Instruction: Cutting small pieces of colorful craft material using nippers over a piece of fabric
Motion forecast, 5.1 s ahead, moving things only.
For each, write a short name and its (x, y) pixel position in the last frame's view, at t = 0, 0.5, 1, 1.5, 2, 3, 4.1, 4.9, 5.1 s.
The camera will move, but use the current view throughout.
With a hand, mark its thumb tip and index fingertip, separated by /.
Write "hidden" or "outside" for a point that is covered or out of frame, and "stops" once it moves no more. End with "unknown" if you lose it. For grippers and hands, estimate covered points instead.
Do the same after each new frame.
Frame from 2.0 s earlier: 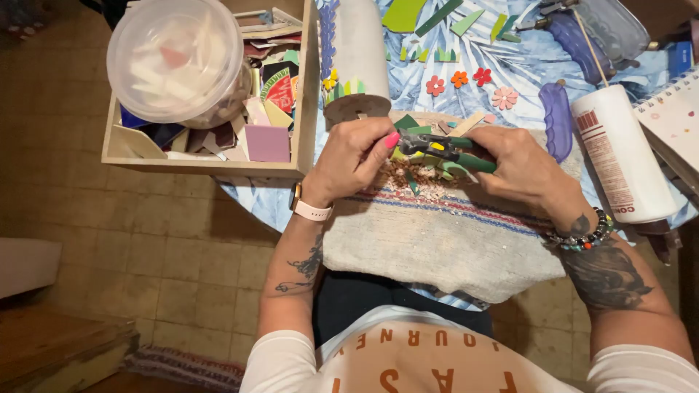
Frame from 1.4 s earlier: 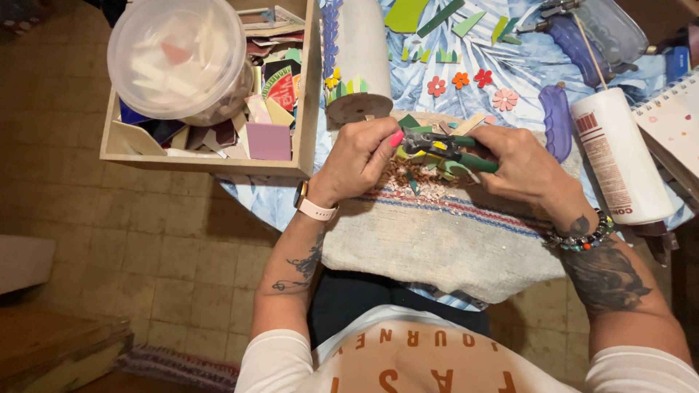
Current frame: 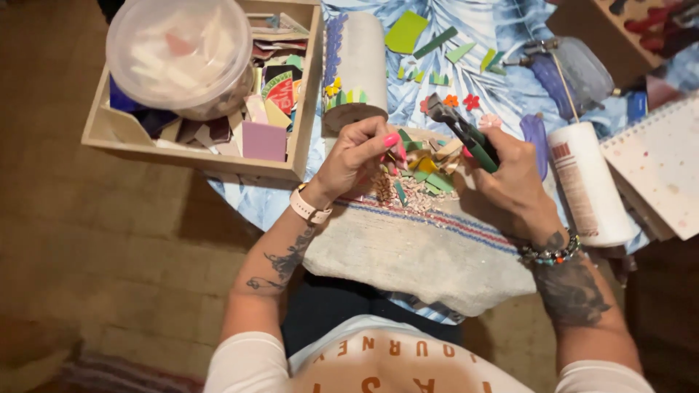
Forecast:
green-handled tile nippers: (461, 129) (463, 127) (463, 126) (575, 107) (587, 185) (601, 188) (535, 205) (482, 220) (449, 214)
small mauve tile piece: (393, 150) (401, 144) (400, 136) hidden hidden hidden hidden hidden hidden
mauve tile strip: hidden (355, 197) (355, 197) (355, 197) (355, 197) (355, 197) (355, 197) (369, 201) (375, 206)
left hand: (393, 135)/(388, 150) (394, 129)/(402, 131) (385, 118)/(408, 124) (425, 141)/(432, 125) (506, 80)/(519, 85) (535, 51)/(547, 36) (336, 199)/(344, 190) (371, 210)/(361, 198) (373, 211)/(361, 192)
right hand: (467, 160)/(471, 141) (465, 156)/(474, 141) (466, 153)/(474, 139) (538, 146)/(540, 140) (545, 209)/(530, 207) (542, 217)/(535, 206) (486, 228)/(490, 217) (474, 235)/(474, 221) (468, 241)/(460, 215)

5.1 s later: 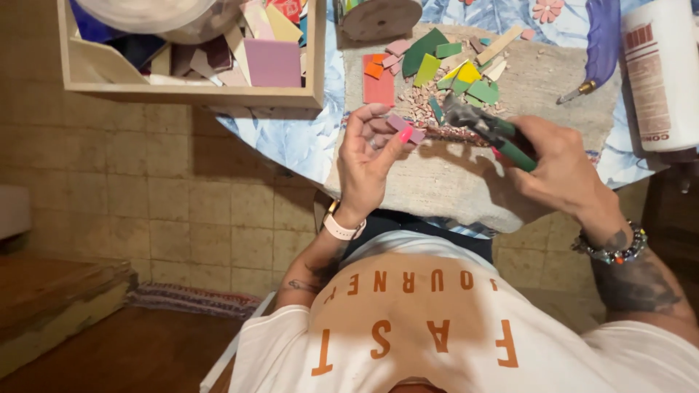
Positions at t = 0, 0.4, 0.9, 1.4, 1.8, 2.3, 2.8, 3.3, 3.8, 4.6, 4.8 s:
green-handled tile nippers: (486, 129) (456, 134) (454, 137) (453, 137) (453, 136) (454, 132) (495, 114) (500, 115) (504, 116) (547, 31) (537, 47)
mauve tile strip: (404, 129) (399, 129) (396, 129) (394, 130) (392, 129) (394, 128) (390, 128) hidden hidden hidden (496, 69)
left hand: (403, 135)/(387, 113) (399, 136)/(388, 124) (397, 138)/(384, 126) (395, 137)/(383, 126) (393, 138)/(382, 126) (396, 134)/(385, 123) (374, 118)/(367, 87) (367, 140)/(396, 117) (397, 139)/(394, 138) (480, 62)/(482, 41) (479, 72)/(479, 43)
right hand: (507, 158)/(498, 129) (489, 158)/(487, 139) (483, 158)/(484, 144) (487, 161)/(486, 158) (498, 166)/(490, 159) (482, 155)/(491, 156) (502, 145)/(508, 144) (505, 148)/(510, 144) (510, 154)/(512, 143) (486, 93)/(504, 44) (482, 81)/(503, 63)

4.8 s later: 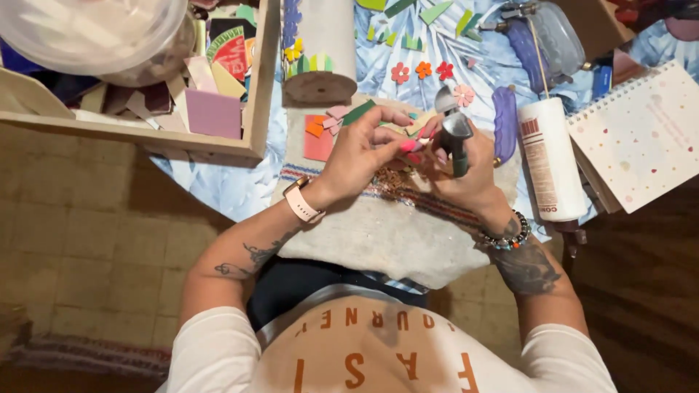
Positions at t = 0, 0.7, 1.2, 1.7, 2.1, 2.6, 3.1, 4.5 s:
green-handled tile nippers: (454, 129) (437, 129) (414, 139) (413, 143) (415, 141) (417, 145) stops
mauve tile strip: (422, 143) (398, 137) (377, 131) (380, 134) (381, 137) (380, 136) (381, 138) hidden
left hand: (408, 143)/(409, 120) (374, 125)/(371, 144) (372, 122)/(367, 139) (376, 126)/(369, 141) (376, 127)/(369, 143) (371, 124)/(370, 146) (378, 133)/(372, 142) (377, 141)/(375, 148)
right hand: (412, 151)/(428, 139) (432, 154)/(432, 142) (429, 165)/(428, 141) (431, 165)/(430, 137) (433, 164)/(431, 137) (436, 167)/(431, 145) stops

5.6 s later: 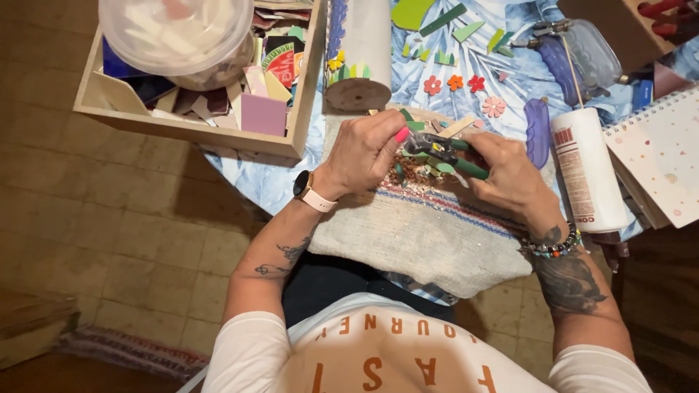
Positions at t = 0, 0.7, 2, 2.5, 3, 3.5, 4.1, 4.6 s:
green-handled tile nippers: (442, 151) (443, 150) (443, 149) (446, 147) (449, 136) (445, 139) (437, 152) (438, 154)
mauve tile strip: hidden (411, 136) hidden hidden (399, 124) (401, 125) (395, 138) hidden
left hand: (403, 131)/(402, 139) (405, 133)/(403, 142) (403, 133)/(406, 139) (401, 131)/(403, 143) (397, 115)/(391, 117) (400, 116)/(398, 116) (399, 123)/(401, 112) (400, 134)/(407, 112)

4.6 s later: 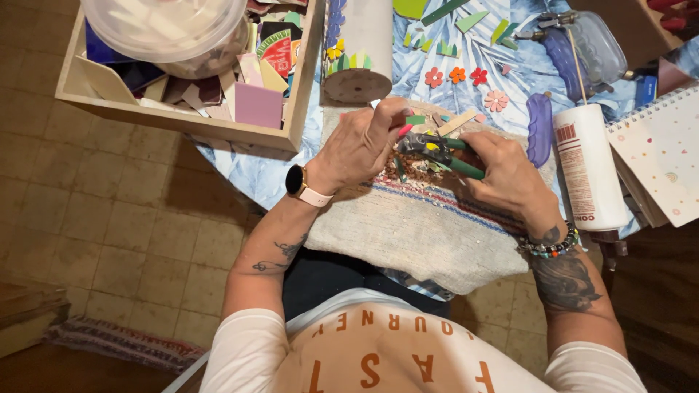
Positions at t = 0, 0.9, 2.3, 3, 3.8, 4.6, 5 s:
left hand: (403, 129)/(411, 107) (404, 129)/(411, 108) (407, 128)/(410, 130) (406, 125)/(407, 132) (408, 125)/(407, 135) stops

